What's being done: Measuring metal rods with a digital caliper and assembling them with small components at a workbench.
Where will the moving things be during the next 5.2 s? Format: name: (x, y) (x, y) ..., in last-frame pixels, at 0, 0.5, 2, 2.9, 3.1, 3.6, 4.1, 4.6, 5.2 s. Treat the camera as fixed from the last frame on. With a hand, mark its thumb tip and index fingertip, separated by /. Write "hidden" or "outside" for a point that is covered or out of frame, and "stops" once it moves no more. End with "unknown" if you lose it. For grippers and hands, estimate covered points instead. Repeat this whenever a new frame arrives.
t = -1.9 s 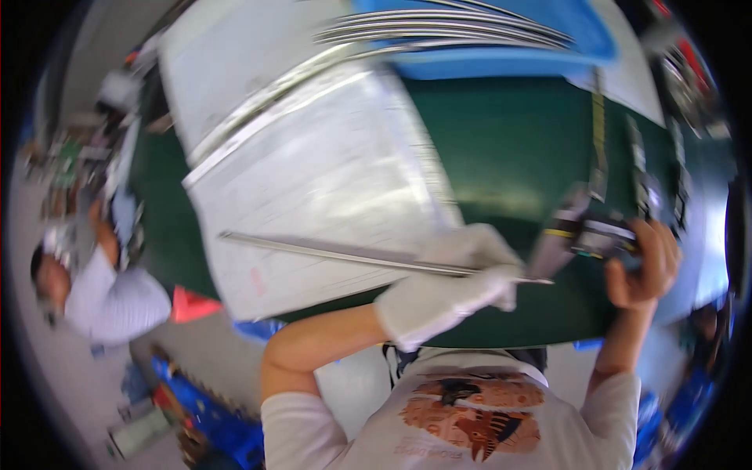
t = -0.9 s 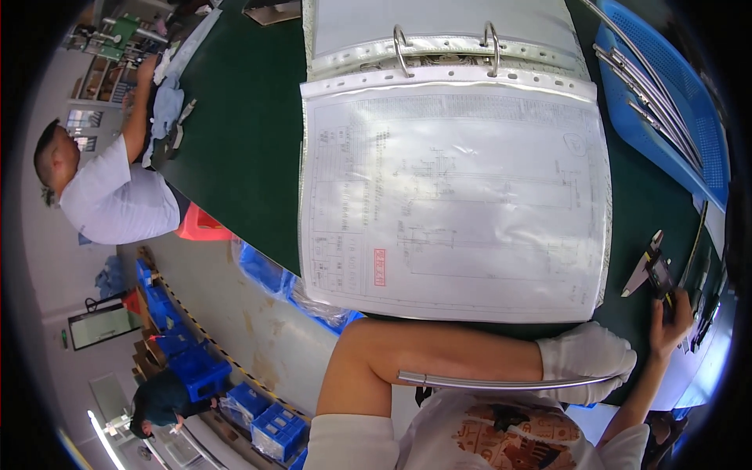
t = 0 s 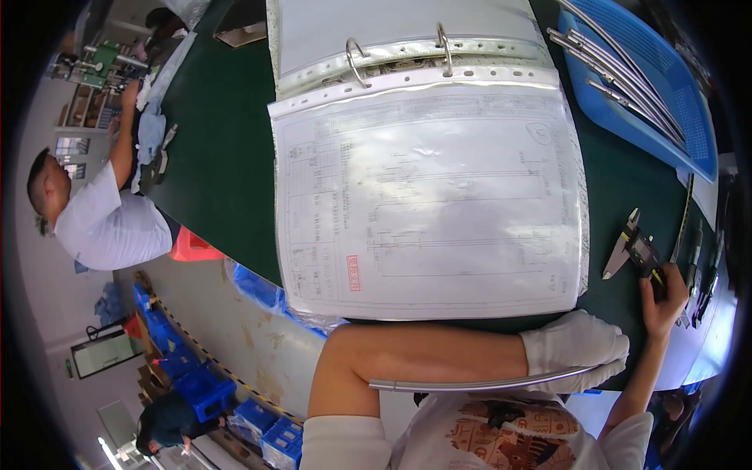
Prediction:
small digital caliper: (652, 270) (654, 272) (708, 201) (720, 230) stops
long digital caliper: (690, 190) (690, 190) (690, 190) (690, 190) (690, 190) (690, 190) (690, 190) (686, 183) (702, 210)
steel rod: (493, 385) (485, 388) (533, 267) (512, 348) (480, 343) (495, 335) (504, 334) (478, 311) (482, 308)
left hand: (617, 367)/(603, 358) (609, 372)/(615, 357) (611, 343)/(603, 346) (470, 322)/(514, 311) (398, 338)/(436, 313) (323, 317)/(386, 315) (334, 335)/(389, 320) (314, 314)/(349, 312) (344, 287)/(373, 295)
right hand: (646, 279)/(660, 271) (643, 279)/(658, 275) (705, 199)/(707, 196) (636, 354)/(620, 364) (613, 342)/(599, 359) (631, 313)/(613, 331) (623, 294)/(612, 318) (678, 190)/(688, 191) (701, 186)/(699, 194)

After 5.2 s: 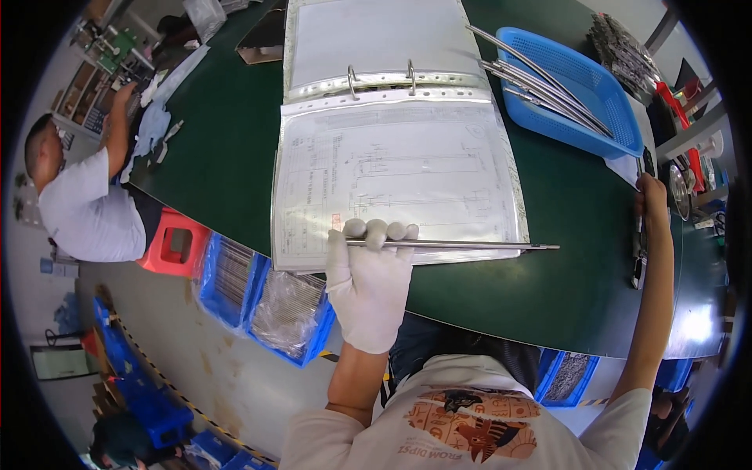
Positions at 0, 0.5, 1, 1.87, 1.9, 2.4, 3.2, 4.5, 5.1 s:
long digital caliper: (643, 194) (691, 169) (572, 277) (616, 271) (617, 270) (619, 271) (620, 281) (558, 246) (495, 199)
steel rod: (447, 244) (480, 269) (536, 292) (547, 306) (549, 306) (555, 313) (530, 338) (442, 314) (459, 250)
left hand: (335, 231)/(359, 234) (364, 220)/(382, 266) (508, 275)/(481, 221) (526, 280)/(520, 260) (528, 279)/(522, 261) (492, 258)/(511, 247) (496, 260)/(519, 280) (315, 211)/(359, 262) (398, 197)/(380, 168)
right hand: (640, 176)/(639, 183) (680, 246)/(680, 244) (624, 291)/(642, 286) (550, 287)/(595, 277) (550, 287)/(595, 278) (551, 288)/(597, 278) (574, 300)/(590, 252) (649, 316)/(670, 302) (582, 305)/(597, 296)

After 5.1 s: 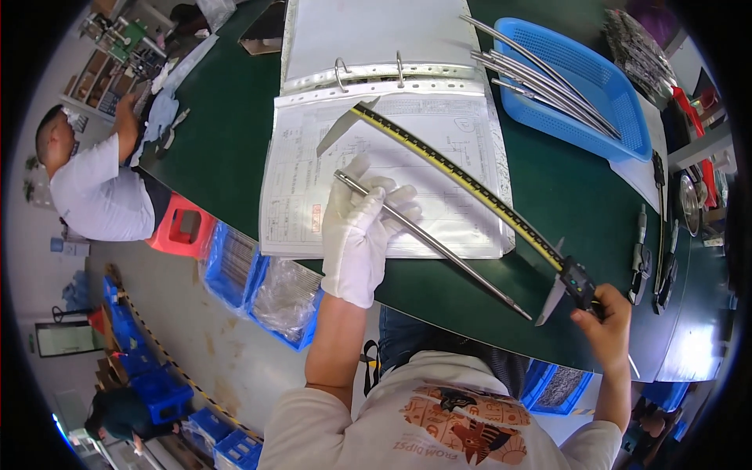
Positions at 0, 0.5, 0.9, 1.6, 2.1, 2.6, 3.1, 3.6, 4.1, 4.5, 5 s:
long digital caliper: (484, 195) (468, 212) (468, 210) (475, 229) (479, 230) (483, 228) (480, 232) (481, 233) (467, 227) (488, 196) (499, 213)
steel rod: (437, 246) (439, 241) (440, 244) (429, 265) (430, 265) (429, 265) (426, 265) (421, 266) (413, 275) (410, 273) (455, 79)
left hand: (376, 189)/(363, 160) (375, 190)/(354, 162) (376, 189)/(356, 167) (348, 192)/(356, 176) (348, 191)/(354, 178) (346, 193)/(352, 170) (345, 191)/(353, 172) (335, 191)/(346, 174) (346, 222)/(335, 189) (331, 230)/(324, 207) (379, 51)/(374, 44)
right hand: (569, 315)/(588, 307) (559, 321)/(572, 308) (561, 321)/(574, 306) (563, 320)/(576, 302) (569, 323)/(584, 276) (573, 319)/(588, 272) (559, 323)/(584, 279) (554, 324)/(580, 312) (555, 314)/(581, 301) (574, 287)/(591, 271) (560, 284)/(579, 272)

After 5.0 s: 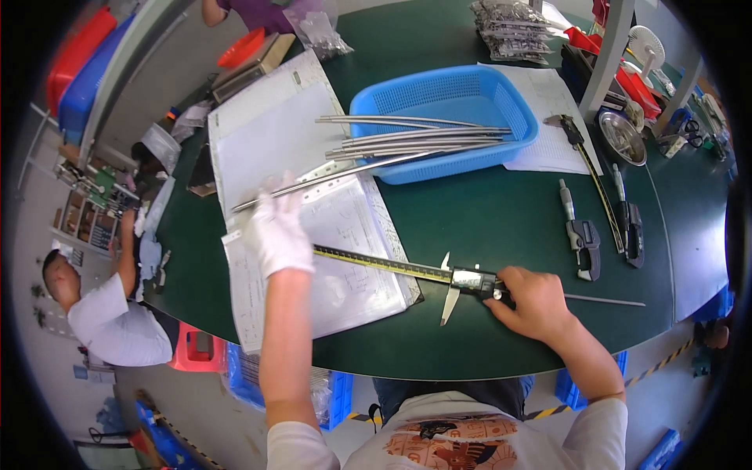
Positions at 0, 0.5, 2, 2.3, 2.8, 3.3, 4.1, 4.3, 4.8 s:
long digital caliper: (405, 269) (398, 272) (421, 209) (391, 213) (362, 243) (371, 246) (367, 268) stops
steel rod: (335, 175) (412, 128) hidden hidden hidden hidden hidden hidden hidden
steel rod: hidden hidden (267, 282) (318, 259) (343, 272) (356, 279) (353, 307) stops
left hand: (261, 192)/(258, 184) (294, 122)/(281, 113) (219, 270)/(232, 259) (244, 256)/(247, 242) (257, 277)/(248, 262) (272, 278)/(267, 269) (265, 287)/(265, 275) stops
right hand: (492, 303)/(507, 284) (490, 311)/(509, 297) (529, 282)/(541, 268) (523, 296)/(536, 287) (489, 303)/(501, 289) (493, 303)/(504, 290) (490, 310)/(493, 287) (490, 308)/(493, 284) (488, 307)/(488, 279)

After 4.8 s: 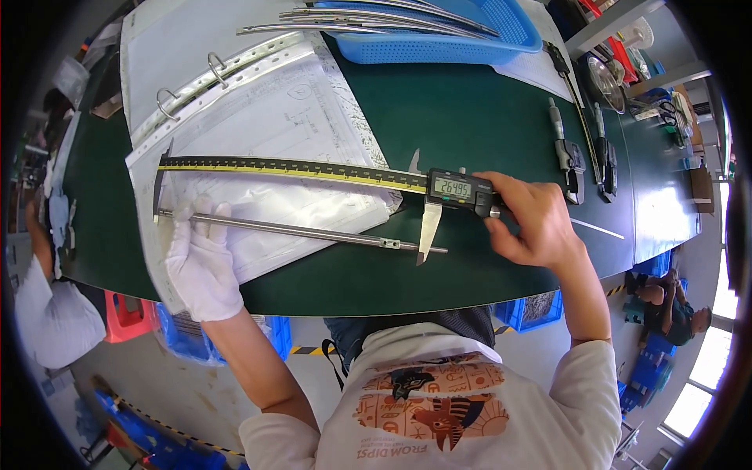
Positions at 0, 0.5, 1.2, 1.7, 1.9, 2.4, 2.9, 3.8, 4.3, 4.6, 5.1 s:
long digital caliper: (323, 172) (326, 177) (321, 176) (316, 204) (316, 205) (332, 205) (322, 206) (336, 205) (343, 204) (328, 192) (343, 125)
steel rod: (300, 231) (293, 239) (289, 237) (226, 294) (149, 162) (366, 6) (396, 13) hidden hidden hidden hidden
steel rod: hidden hidden hidden hidden hidden hidden hidden outside outside (240, 152) (291, 238)
left hand: (178, 221)/(176, 202) (173, 226)/(181, 206) (170, 225)/(174, 207) (127, 311)/(114, 294) (66, 248)/(63, 240) outside (240, 15)/(246, 26) outside outside (92, 164)/(103, 140) (204, 246)/(193, 224)
right hand: (489, 220)/(490, 186) (473, 227)/(504, 206) (466, 227)/(493, 205) (455, 230)/(471, 204) (456, 233)/(470, 207) (447, 239)/(468, 216) (446, 239)/(470, 218) (451, 233)/(473, 212) (445, 231)/(460, 206) (460, 220)/(472, 195) (511, 195)/(520, 179)

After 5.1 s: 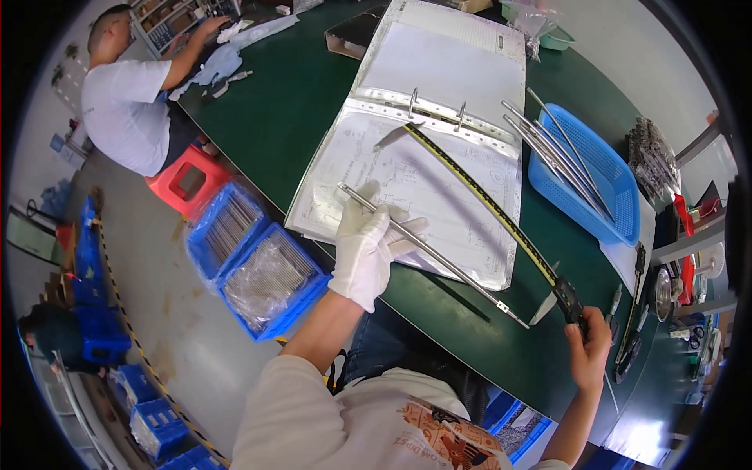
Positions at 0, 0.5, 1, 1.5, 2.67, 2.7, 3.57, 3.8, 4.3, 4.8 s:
long digital caliper: (503, 216) (474, 237) (468, 239) (471, 245) (468, 255) (470, 255) (505, 239) (506, 300) (508, 330) (563, 352)
steel rod: (437, 255) (438, 254) (438, 259) (438, 262) (419, 277) (419, 277) (413, 257) (447, 252) (448, 259) (488, 304)
left hand: (381, 208)/(373, 187) (391, 208)/(357, 185) (390, 209)/(366, 186) (386, 210)/(373, 188) (373, 208)/(361, 182) (373, 209)/(361, 181) (370, 199)/(369, 192) (377, 202)/(387, 194) (384, 214)/(403, 230) (443, 261)/(461, 286)
right hand: (568, 324)/(578, 318) (550, 344)/(562, 335) (547, 344)/(560, 333) (545, 346)/(558, 333) (534, 347)/(554, 336) (534, 347)/(554, 336) (546, 345)/(568, 333) (589, 388)/(607, 380) (587, 383)/(606, 368) (543, 360)/(559, 331)

